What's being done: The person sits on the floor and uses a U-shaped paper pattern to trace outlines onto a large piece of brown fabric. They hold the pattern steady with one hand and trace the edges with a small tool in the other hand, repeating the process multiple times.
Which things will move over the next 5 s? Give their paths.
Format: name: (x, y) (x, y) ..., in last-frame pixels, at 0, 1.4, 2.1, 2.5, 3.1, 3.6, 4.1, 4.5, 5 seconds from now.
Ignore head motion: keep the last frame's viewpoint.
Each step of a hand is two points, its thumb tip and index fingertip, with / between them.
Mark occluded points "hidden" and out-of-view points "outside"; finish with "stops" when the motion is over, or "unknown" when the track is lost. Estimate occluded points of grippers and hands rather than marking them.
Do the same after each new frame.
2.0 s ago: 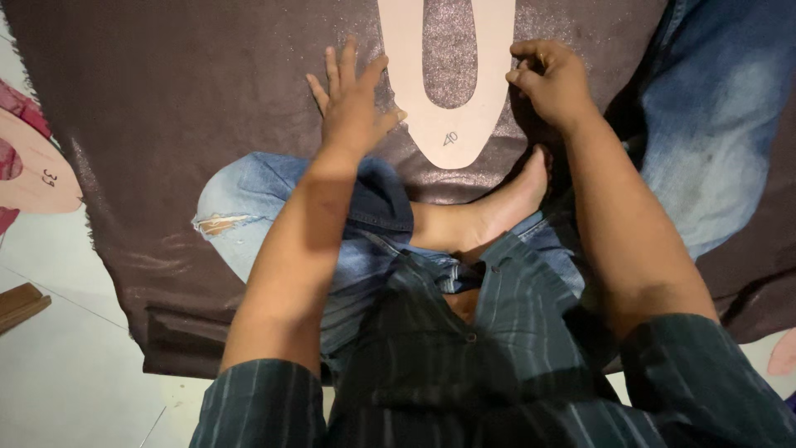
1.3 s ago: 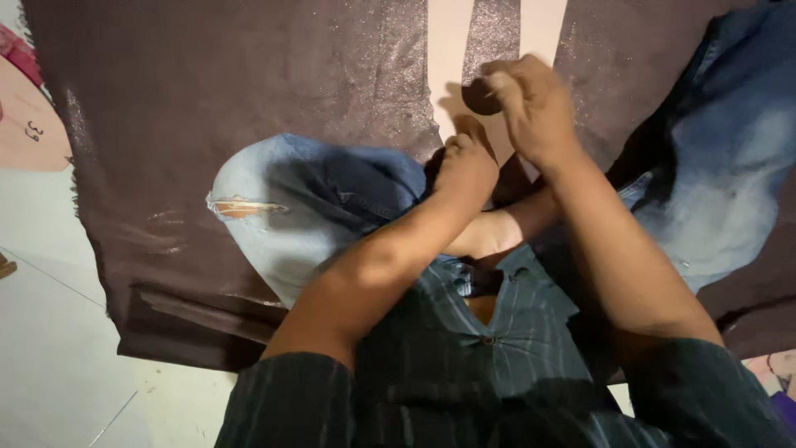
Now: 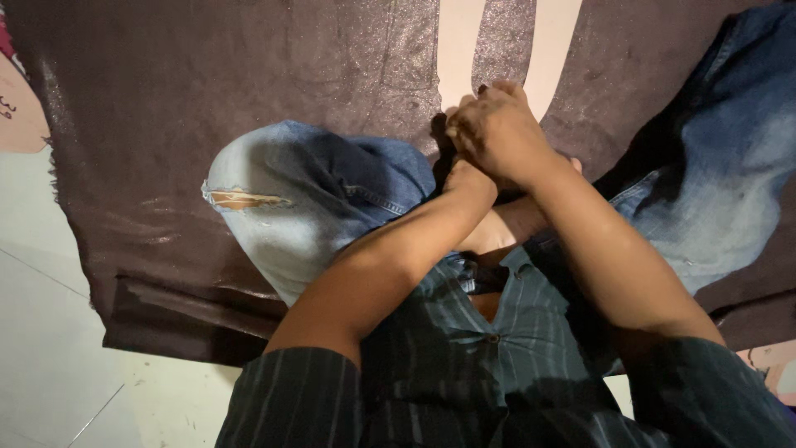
small thin tracing pen: hidden (451, 105) (450, 111) (454, 127) (446, 91) (445, 82) (450, 107) (443, 66) hidden
left hand: (491, 184)/(484, 169) (487, 185)/(481, 169) (488, 185)/(485, 167) (493, 175)/(491, 149) (488, 180)/(477, 158) (489, 177)/(474, 158) (491, 179)/(474, 162) (485, 171)/(460, 140) (472, 135)/(466, 125)
right hand: (454, 132)/(454, 124) (454, 110)/(452, 101) (455, 117)/(453, 108) (459, 135)/(458, 122) (447, 95)/(448, 90) (445, 84)/(449, 79) (453, 112)/(452, 106) (446, 71)/(447, 69) (448, 72)/(451, 63)

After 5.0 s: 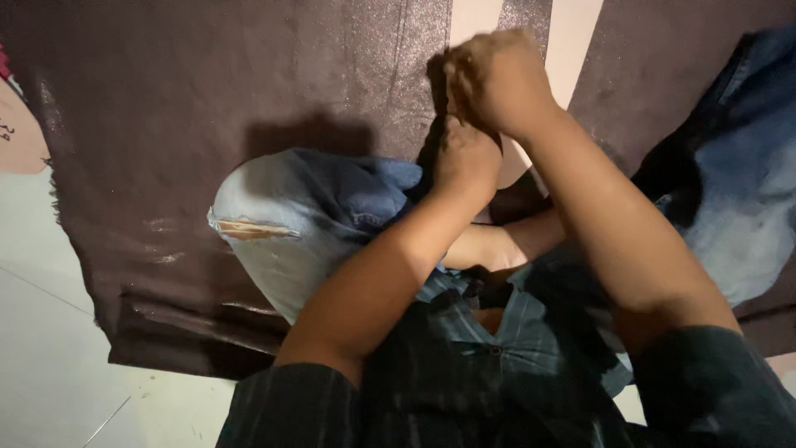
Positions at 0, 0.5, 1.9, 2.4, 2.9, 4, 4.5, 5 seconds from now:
left hand: (477, 136)/(471, 125) (488, 149)/(480, 143) (489, 137)/(474, 106) (482, 148)/(471, 116) (485, 151)/(474, 118) (482, 151)/(472, 121) (485, 150)/(473, 124) (484, 145)/(472, 114)
right hand: (456, 72)/(459, 62) (474, 86)/(471, 78) outside outside outside outside/(501, 13) outside/(529, 2) (490, 3)/(492, 5)

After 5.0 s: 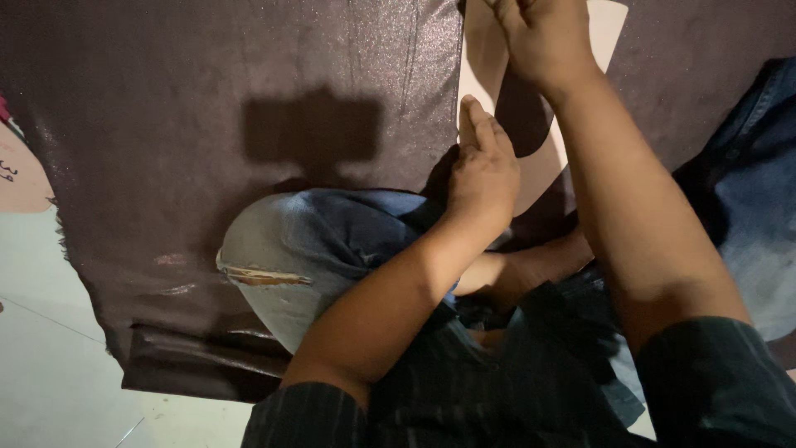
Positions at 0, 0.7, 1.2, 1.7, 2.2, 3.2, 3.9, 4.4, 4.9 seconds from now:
small thin tracing pen: hidden hidden hidden (479, 102) (496, 93) (516, 111) (460, 106) (531, 43) (535, 1)
left hand: (493, 145)/(481, 114) (493, 155)/(486, 115) (463, 162)/(466, 108) (448, 147)/(445, 70) (461, 116)/(447, 29) (445, 147)/(433, 34) (439, 142)/(432, 34) (448, 156)/(433, 44) (451, 161)/(433, 54)
right hand: outside (533, 20)/(533, 18) outside (482, 111)/(481, 102) (505, 97)/(501, 88) (516, 113)/(514, 106) (464, 111)/(463, 103) (532, 45)/(533, 39) (537, 7)/(538, 4)

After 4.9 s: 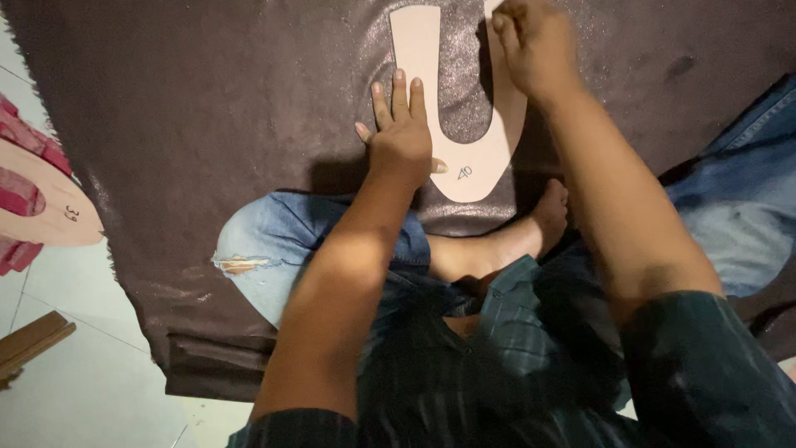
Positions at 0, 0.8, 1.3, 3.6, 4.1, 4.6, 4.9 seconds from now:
small thin tracing pen: (498, 14) (498, 5) outside (542, 56) (539, 90) hidden hidden
right hand: (500, 19)/(502, 15) (500, 11)/(502, 6) (506, 3)/(503, 5) (542, 56)/(548, 53) (542, 96)/(544, 95) (548, 26)/(545, 25) (524, 172)/(525, 168)

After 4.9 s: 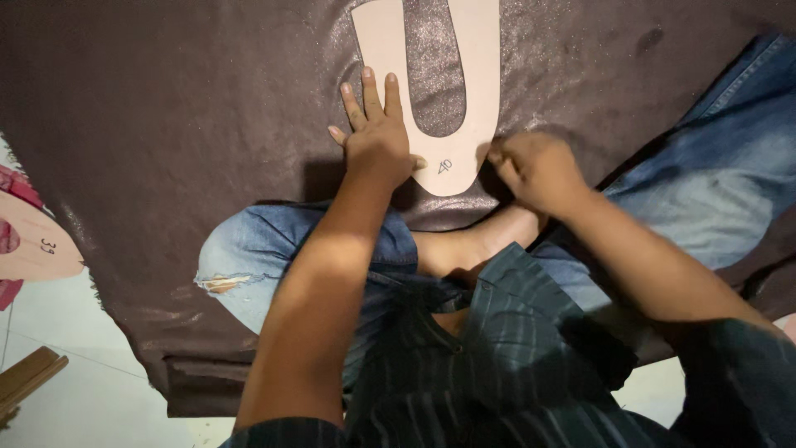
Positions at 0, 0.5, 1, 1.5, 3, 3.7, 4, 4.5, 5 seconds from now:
small thin tracing pen: hidden hidden hidden hidden hidden (414, 138) (411, 148) (460, 110) (506, 73)
left hand: (423, 167)/(388, 74) (422, 164)/(385, 70) (421, 163)/(385, 68) (418, 157)/(383, 60) (406, 138)/(391, 59) (405, 125)/(397, 58) (409, 130)/(395, 58) (418, 152)/(389, 56) (415, 154)/(384, 59)
right hand: (502, 157)/(504, 153) (488, 184)/(485, 172) (499, 87)/(503, 75) (464, 194)/(458, 181) (435, 192)/(432, 177) (421, 145)/(413, 135) (421, 161)/(411, 148) (450, 197)/(443, 187) (499, 87)/(503, 77)

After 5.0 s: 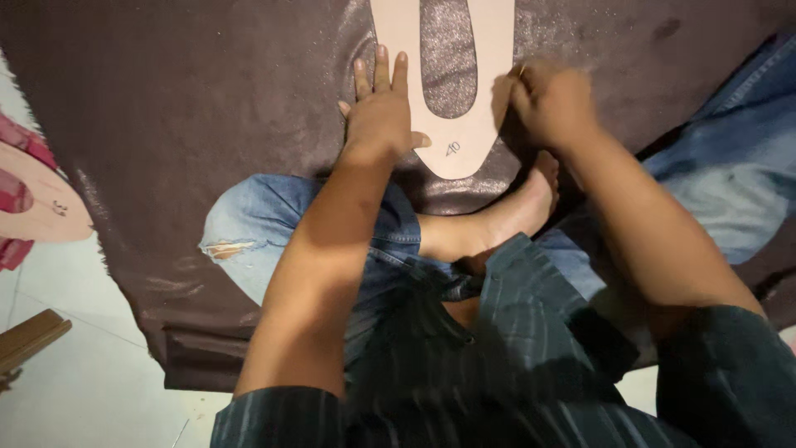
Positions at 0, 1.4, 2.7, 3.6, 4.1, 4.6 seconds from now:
U-shaped paper pattern marked 40: (450, 133) (422, 45) (435, 33) stops
small thin tracing pen: (521, 72) (494, 65) (561, 42) stops
left hand: (426, 148)/(401, 51) (352, 72)/(348, 53) (419, 114)/(413, 72) stops
right hand: (513, 85)/(518, 76) (505, 58)/(491, 59) (538, 56)/(552, 42) (542, 57)/(556, 34) stops

